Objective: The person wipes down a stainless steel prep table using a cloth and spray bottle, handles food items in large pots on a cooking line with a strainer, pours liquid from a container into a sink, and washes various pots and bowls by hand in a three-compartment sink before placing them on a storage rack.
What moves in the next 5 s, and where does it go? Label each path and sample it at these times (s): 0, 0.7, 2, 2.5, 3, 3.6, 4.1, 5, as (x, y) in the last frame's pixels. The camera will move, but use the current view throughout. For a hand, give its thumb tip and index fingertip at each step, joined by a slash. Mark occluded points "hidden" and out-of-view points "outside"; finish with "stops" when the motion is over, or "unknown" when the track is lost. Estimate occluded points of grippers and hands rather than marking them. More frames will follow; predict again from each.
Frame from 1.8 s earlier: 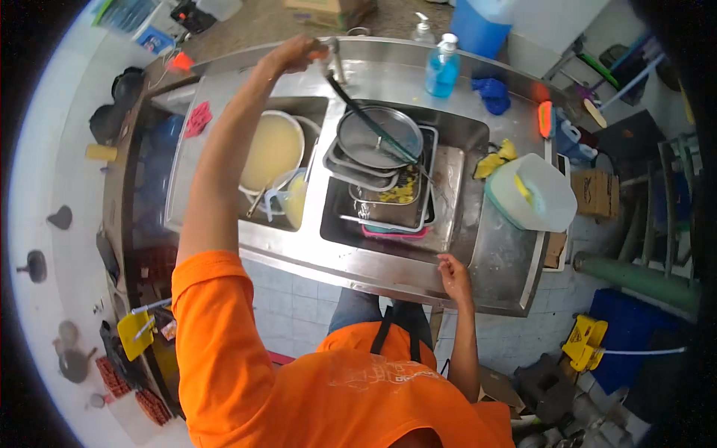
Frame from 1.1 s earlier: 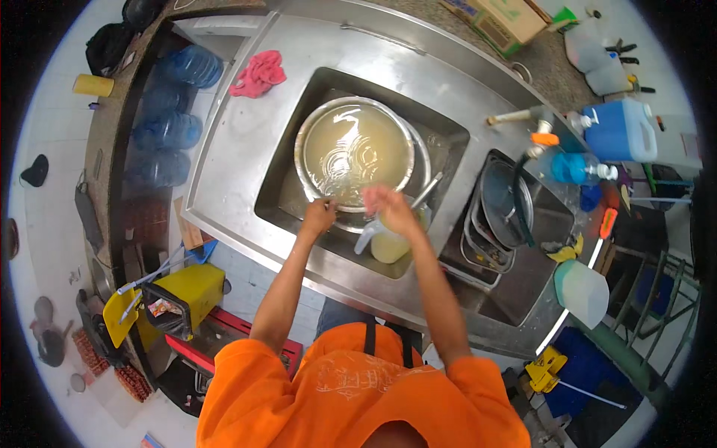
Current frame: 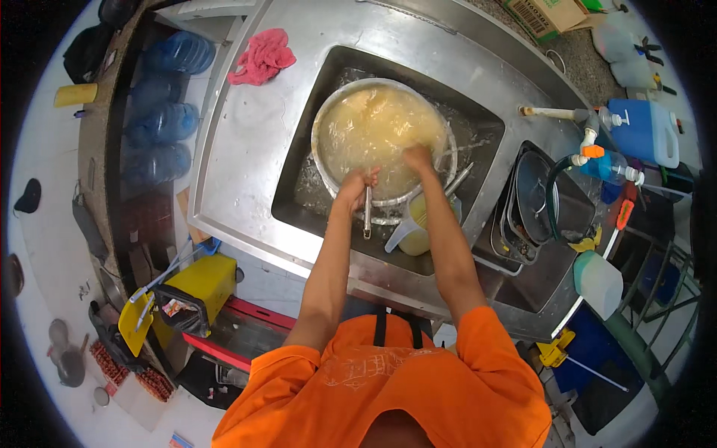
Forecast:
large metal strainer with yellow food: (381, 140) (346, 143) (362, 113) hidden hidden hidden hidden hidden
round metal pan with dark interior: hidden hidden hidden hidden (504, 421) (504, 421) (500, 414) (482, 388)
ring cake pan: hidden hidden hidden hidden (499, 414) (492, 403) (486, 394) (528, 408)
left hand: (356, 173)/(362, 174) (349, 181)/(343, 175) (390, 107)/(386, 99) (485, 247)/(492, 251) (518, 301)/(516, 304) (523, 340)/(522, 339) (489, 370)/(484, 365) (525, 364)/(523, 358)
right hand: (396, 155)/(387, 151) (367, 165)/(366, 155) (405, 324)/(406, 322) (425, 327)/(424, 327) (393, 342)/(390, 341) (476, 389)/(469, 389) (468, 398)/(456, 404) (463, 370)/(457, 370)

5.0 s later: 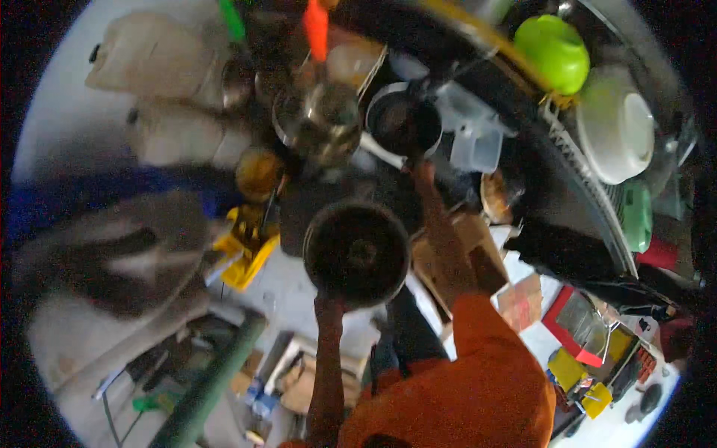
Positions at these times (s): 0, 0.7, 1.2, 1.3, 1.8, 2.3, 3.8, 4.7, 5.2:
ring cake pan: (357, 254) (418, 387) (388, 406) (386, 410) (396, 386) (411, 393) (465, 386) (502, 328) (515, 327)
stainless steel bowl: hidden (633, 104) (633, 104) (633, 104) (641, 85) hidden (454, 335) (506, 351) (512, 344)
left hand: (337, 288)/(335, 283) (365, 348)/(356, 330) (344, 368)/(333, 353) (340, 370)/(330, 352) (339, 352)/(333, 339) (357, 354)/(343, 334) (420, 358)/(423, 337) (494, 362)/(514, 340) (516, 342)/(529, 330)
right hand: (424, 169)/(432, 165) (503, 290)/(501, 279) (640, 151)/(655, 126) (635, 144)/(651, 113) (630, 111)/(638, 71) unknown

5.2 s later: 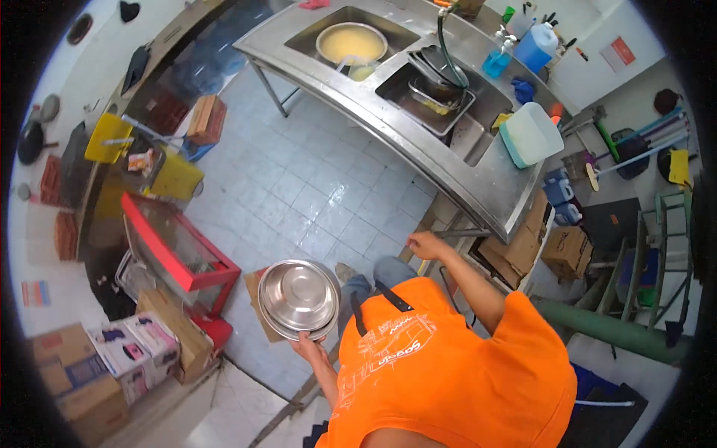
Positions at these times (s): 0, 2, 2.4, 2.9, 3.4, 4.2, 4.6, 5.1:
ring cake pan: (298, 309) (301, 279) (312, 246) (310, 265) (310, 258) (312, 269) (308, 267) (312, 263)
stainless steel bowl: (299, 296) (296, 268) (310, 236) (306, 254) (307, 248) (306, 259) (303, 258) (306, 252)
white rice paddle: hidden (497, 140) (520, 162) (527, 161) (581, 41) (569, 92) (528, 174) (524, 179)
left hand: (307, 332)/(287, 323) (298, 320)/(282, 307) (304, 298)/(288, 282) (304, 301)/(286, 281) (306, 305)/(286, 285) (313, 315)/(296, 297) (306, 311)/(288, 294) (309, 307)/(294, 288)
right hand: (412, 245)/(408, 242) (490, 139)/(483, 132) (516, 191)/(519, 180) (529, 157)/(523, 160) (558, 13)/(573, 44) (558, 89)/(563, 84) (529, 164)/(524, 169) (522, 162)/(522, 182)

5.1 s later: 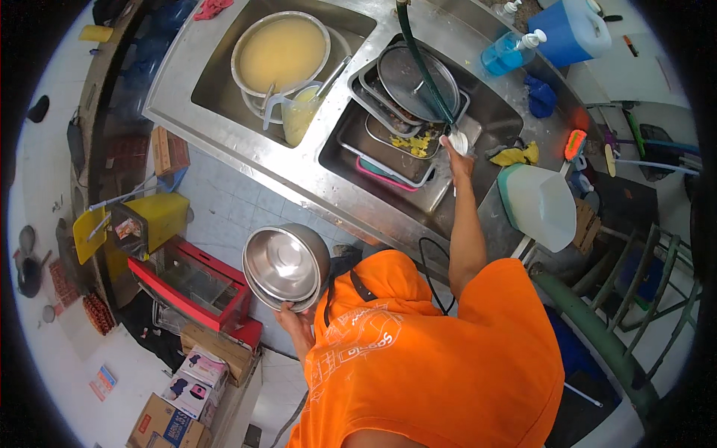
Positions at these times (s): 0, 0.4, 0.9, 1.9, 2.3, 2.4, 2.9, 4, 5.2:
ring cake pan: (287, 270) (287, 270) (287, 272) (286, 275) (286, 273) (290, 267) (271, 268) (145, 219) (81, 169)
stainless steel bowl: (280, 263) (282, 265) (280, 265) (281, 269) (281, 267) (285, 261) (268, 262) (143, 211) (79, 159)
white rice paddle: (457, 151) (460, 151) (460, 152) (461, 142) (464, 146) (474, 150) outside (164, 85) (79, 135)
left hand: (291, 303)/(278, 292) (292, 304)/(279, 293) (292, 303)/(280, 293) (291, 305)/(281, 295) (292, 305)/(280, 295) (294, 305)/(283, 294) (277, 301)/(262, 291) (144, 243)/(141, 239) (80, 179)/(80, 180)
right hand: (449, 138)/(458, 154) (455, 139)/(459, 154) (470, 140)/(462, 156) (456, 140)/(456, 143) (453, 141)/(450, 146) (457, 143)/(454, 146) outside (161, 101)/(167, 92) (81, 140)/(82, 135)

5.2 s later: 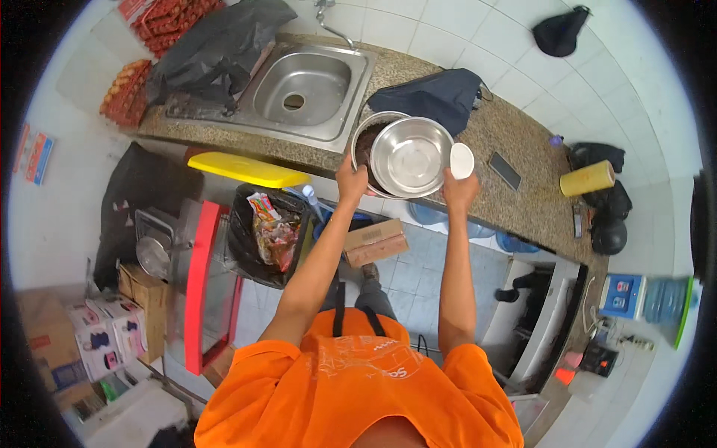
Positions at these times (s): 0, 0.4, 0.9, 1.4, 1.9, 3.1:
stainless steel bowl: (412, 157) (387, 145) (387, 145) hidden hidden hidden
white rice paddle: (462, 165) (439, 142) hidden hidden hidden hidden
left hand: (367, 168)/(363, 147) (355, 191)/(335, 174) (233, 402)/(227, 397) (183, 424)/(182, 422) (186, 427)/(191, 427) (74, 389)/(74, 388)
right hand: (450, 172)/(457, 172) (425, 147)/(438, 139) (308, 272)/(307, 264) (205, 357)/(208, 355) (128, 360)/(129, 358) (80, 402)/(80, 404)

